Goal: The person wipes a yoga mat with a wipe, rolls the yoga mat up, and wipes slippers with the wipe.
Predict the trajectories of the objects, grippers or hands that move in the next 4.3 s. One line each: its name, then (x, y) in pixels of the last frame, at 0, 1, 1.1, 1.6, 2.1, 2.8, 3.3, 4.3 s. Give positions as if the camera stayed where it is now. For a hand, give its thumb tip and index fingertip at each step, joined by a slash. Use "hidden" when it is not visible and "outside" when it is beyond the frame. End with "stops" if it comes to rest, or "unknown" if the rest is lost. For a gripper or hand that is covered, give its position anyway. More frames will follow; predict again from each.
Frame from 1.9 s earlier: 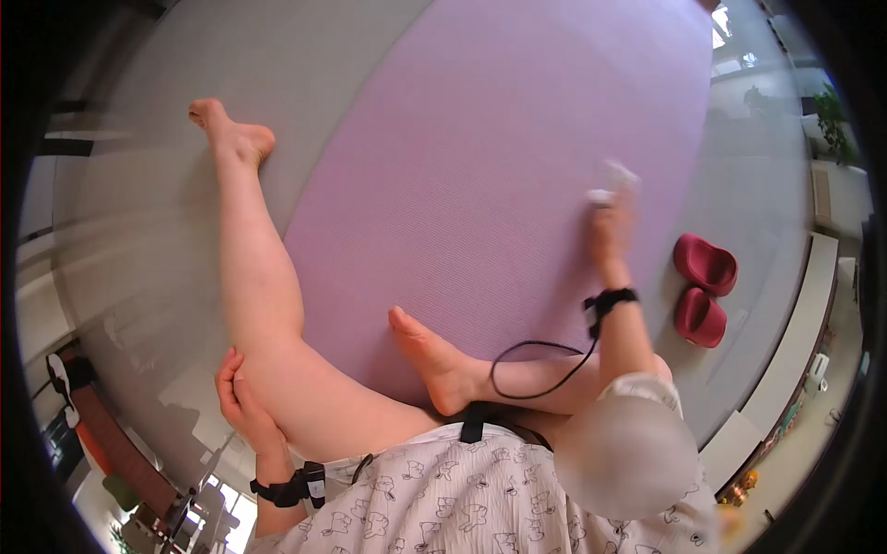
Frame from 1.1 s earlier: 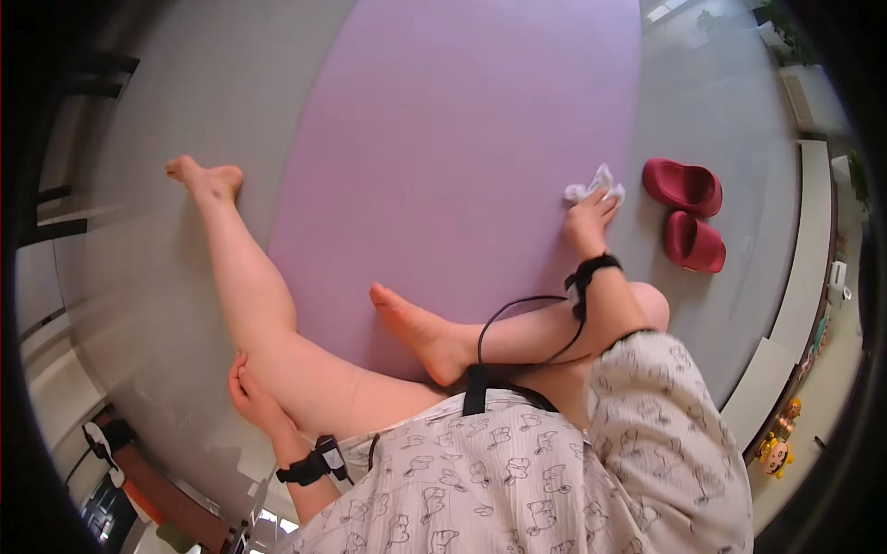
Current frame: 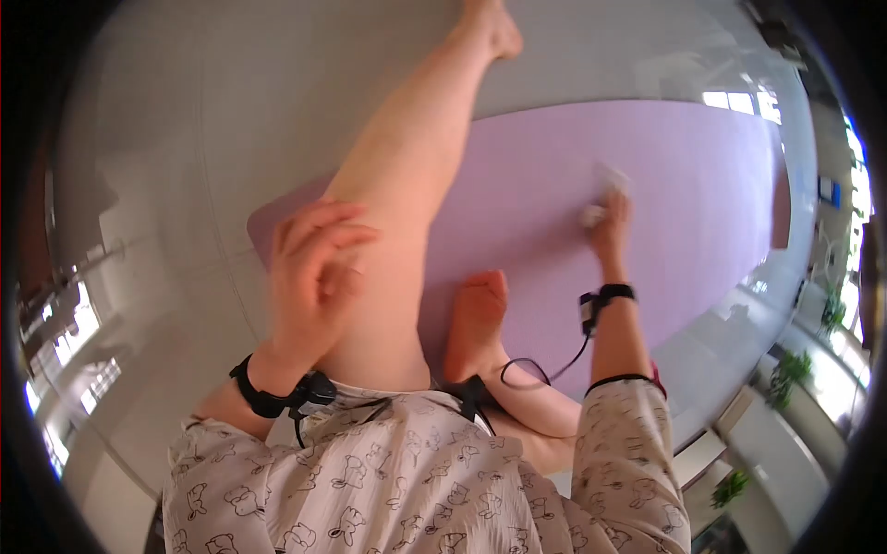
white wipe: (606, 194) (526, 106) (478, 154) (630, 279) (670, 430) (717, 487) (724, 513) (306, 282)
left hand: (352, 254)/(360, 232) (392, 263)/(398, 239) (386, 267)/(392, 245) (373, 237)/(376, 217) (518, 432)/(531, 370) (722, 502)/(725, 469) (728, 540)/(737, 504) (310, 290)/(301, 259)
right hand: (596, 212)/(605, 187) (521, 132)/(515, 107) (455, 176)/(437, 156) (623, 278)/(622, 266) (688, 447)/(693, 426) (738, 501)/(740, 481) (704, 520)/(745, 495) (687, 360)/(685, 334)

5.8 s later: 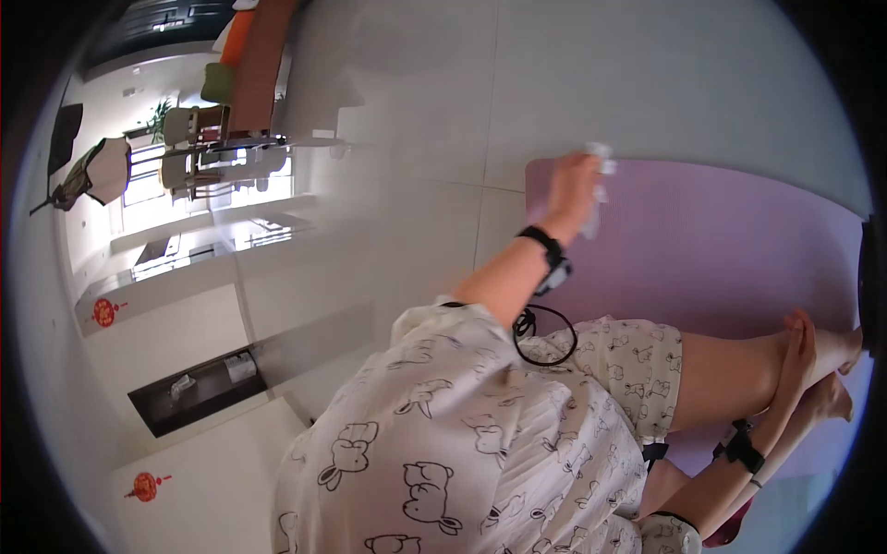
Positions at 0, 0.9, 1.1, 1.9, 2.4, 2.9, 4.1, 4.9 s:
white wipe: (596, 180) (727, 166) (769, 194) (631, 212) (621, 200) (769, 251) (540, 221) (664, 261)
left hand: (597, 172)/(596, 173) (724, 181)/(727, 172) (759, 205)/(767, 194) (644, 231)/(641, 218) (611, 201)/(617, 199) (781, 280)/(780, 275) (562, 227)/(560, 227) (671, 287)/(670, 284)

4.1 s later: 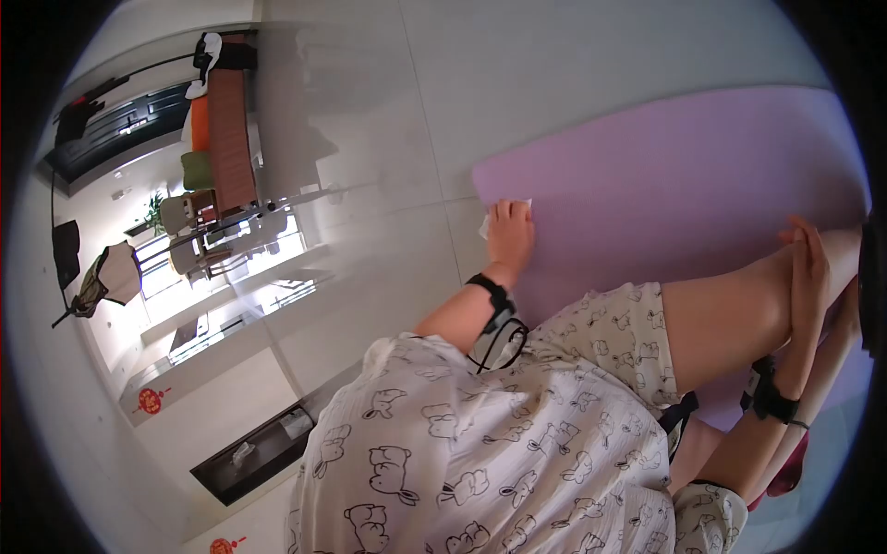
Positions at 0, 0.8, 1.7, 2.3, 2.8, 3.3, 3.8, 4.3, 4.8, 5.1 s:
white wipe: (502, 216) (637, 215) (608, 204) (580, 262) (544, 264) (532, 240) (526, 243) (616, 235) (711, 121) (726, 187)
left hand: (526, 215)/(524, 215) (653, 240)/(651, 237) (614, 226)/(613, 221) (577, 273)/(574, 270) (538, 277)/(540, 272) (531, 240)/(533, 235) (530, 254)/(529, 246) (628, 248)/(627, 242) (733, 138)/(729, 135) (726, 200)/(720, 197)
right hand: (801, 230)/(793, 220) (804, 239)/(799, 228) (810, 243)/(802, 230) (802, 240)/(797, 229) (806, 239)/(799, 225) (803, 240)/(798, 225) (805, 245)/(800, 227) (804, 259)/(798, 244) stops

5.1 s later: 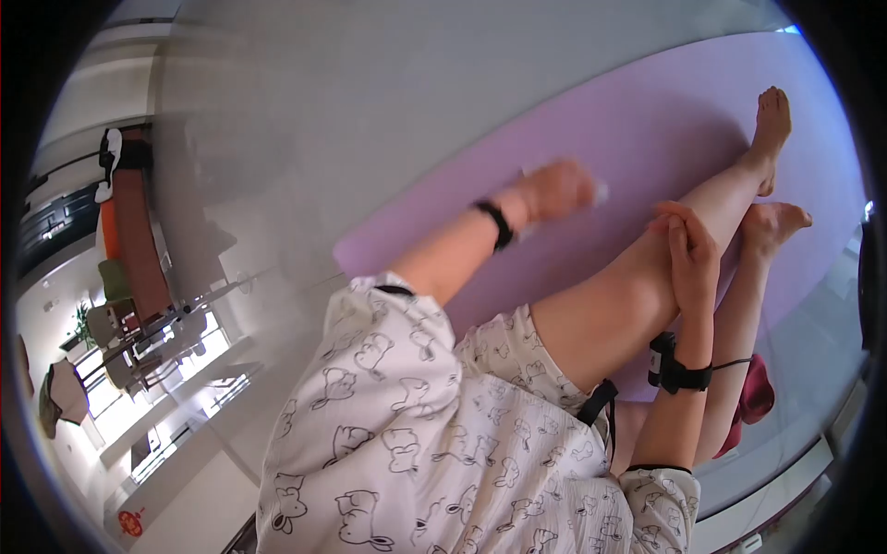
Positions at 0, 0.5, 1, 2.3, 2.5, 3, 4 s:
white wipe: (582, 187) (614, 143) (620, 129) (674, 287) (755, 343) (750, 408) (750, 356)
left hand: (585, 199)/(579, 198) (632, 153)/(628, 155) (632, 139)/(631, 134) (671, 217)/(710, 226) (778, 311)/(781, 296) (758, 398)/(767, 365) (764, 338)/(761, 334)
right hand: (677, 218)/(665, 208) (680, 227)/(668, 215) (682, 225)/(671, 213) (713, 327)/(704, 283) (779, 369)/(771, 337) (763, 437)/(762, 422) (756, 408)/(761, 382)

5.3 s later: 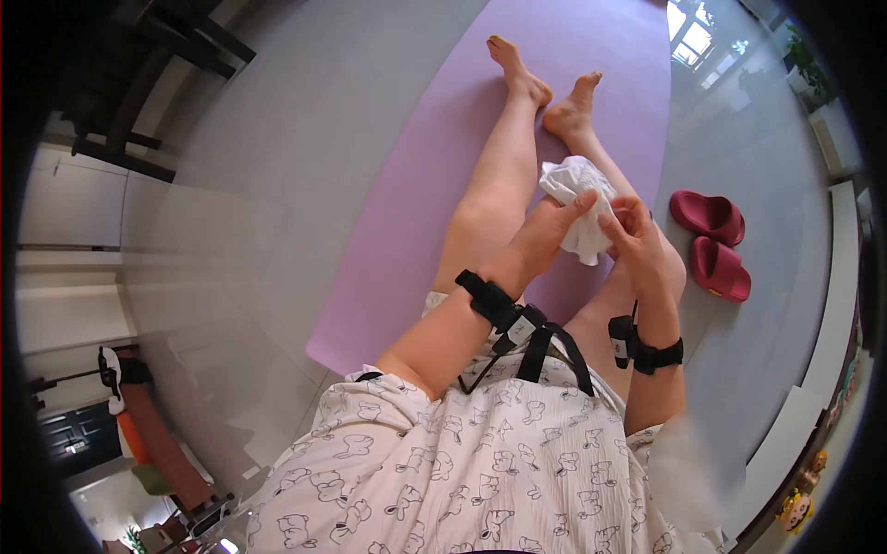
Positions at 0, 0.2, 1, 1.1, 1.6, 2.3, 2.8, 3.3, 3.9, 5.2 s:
white wipe: (579, 201) (585, 214) (601, 179) (590, 183) (603, 198) (766, 328) (776, 184) (778, 174) (802, 166) (591, 180)
left hand: (591, 191)/(598, 185) (582, 192)/(577, 187) (571, 160)/(611, 177) (560, 168)/(593, 177) (602, 210)/(617, 197) (335, 254)/(331, 240) (345, 318)/(330, 297) (370, 341)/(355, 316) (374, 353)/(359, 329) (379, 331)/(355, 320)
right hand: (608, 212)/(611, 204) (611, 217)/(615, 219) (577, 227)/(564, 200) (574, 240)/(563, 204) (665, 212)/(664, 191) (816, 343)/(803, 302) (816, 173)/(790, 149) (797, 172)/(809, 147) (818, 149)/(826, 134) (591, 185)/(596, 171)

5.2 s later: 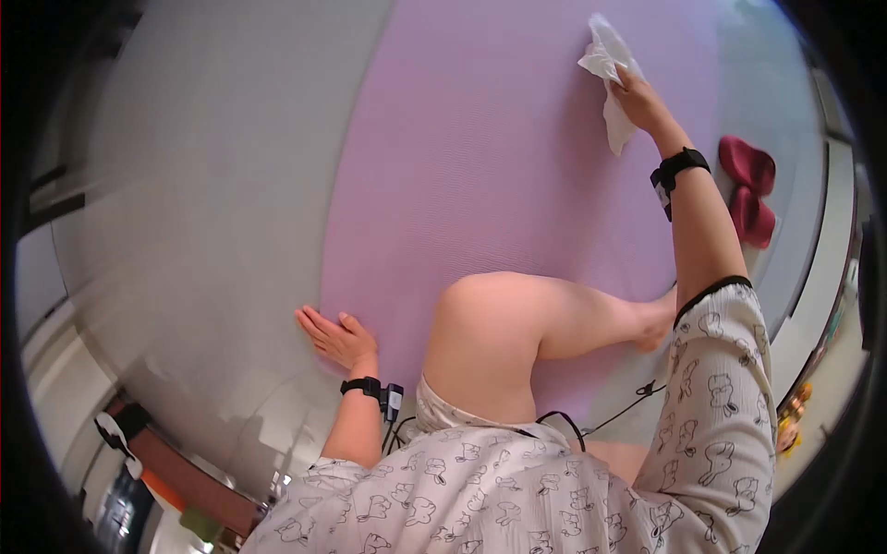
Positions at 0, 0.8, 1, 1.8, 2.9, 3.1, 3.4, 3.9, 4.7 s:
white wipe: (610, 72) (685, 504) hidden hidden hidden hidden (588, 488) (683, 476) (685, 367)
purple yoga mat: (534, 118) (534, 118) (534, 118) (534, 118) (534, 118) (534, 118) (584, 138) (639, 378) (637, 273)
left hand: (340, 313)/(305, 307) (344, 295)/(312, 295) (344, 298)/(316, 295) (360, 297)/(342, 298) (417, 444)/(404, 436) (462, 404)/(464, 392) (489, 354)/(494, 345) (462, 409)/(459, 377) (512, 379)/(494, 354)
right hand: (613, 78)/(616, 60) (675, 508)/(687, 497) (646, 470)/(660, 458) (681, 384)/(688, 372) (571, 463)/(571, 454) (577, 483)/(577, 477) (608, 487)/(610, 483) (697, 497)/(704, 484) (707, 377)/(716, 350)

